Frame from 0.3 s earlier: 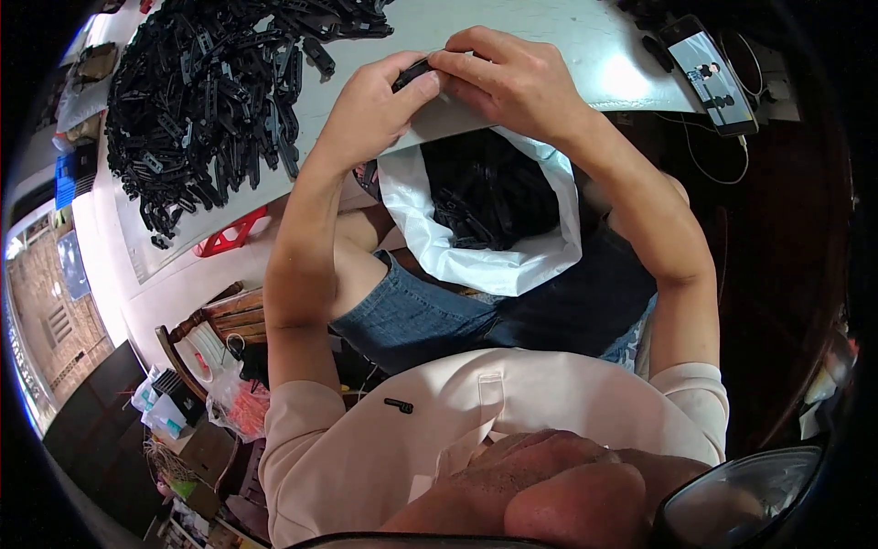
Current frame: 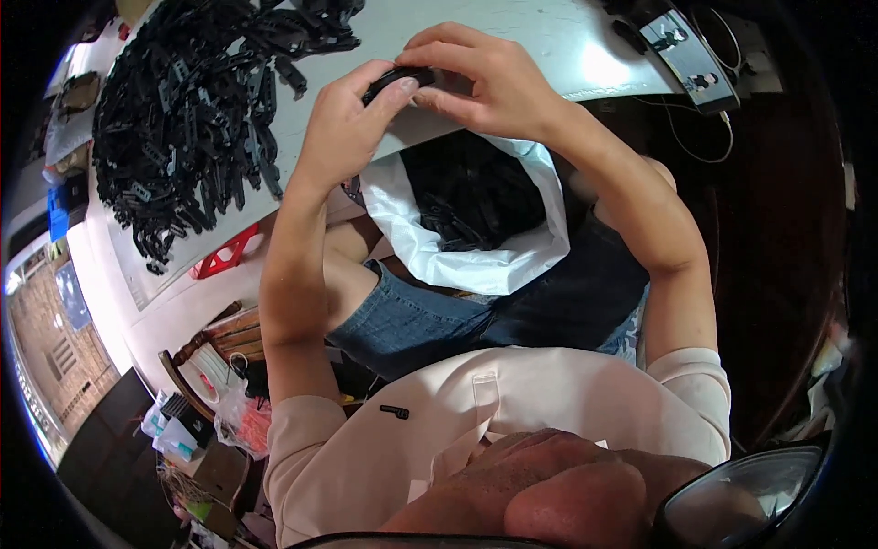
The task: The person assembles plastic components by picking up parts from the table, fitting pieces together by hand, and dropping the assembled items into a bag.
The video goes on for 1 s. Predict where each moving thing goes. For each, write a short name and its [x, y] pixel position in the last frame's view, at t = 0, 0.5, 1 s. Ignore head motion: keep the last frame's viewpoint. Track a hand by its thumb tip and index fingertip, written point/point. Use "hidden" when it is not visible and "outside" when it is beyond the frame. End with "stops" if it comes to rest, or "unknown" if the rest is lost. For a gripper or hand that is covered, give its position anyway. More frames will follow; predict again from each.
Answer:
black plastic clip assembly: [398, 78] [411, 147] [485, 203]
left hand: [408, 86]/[407, 80] [412, 123]/[402, 124] [393, 84]/[367, 94]
right hand: [420, 96]/[407, 65] [444, 143]/[442, 127] outside

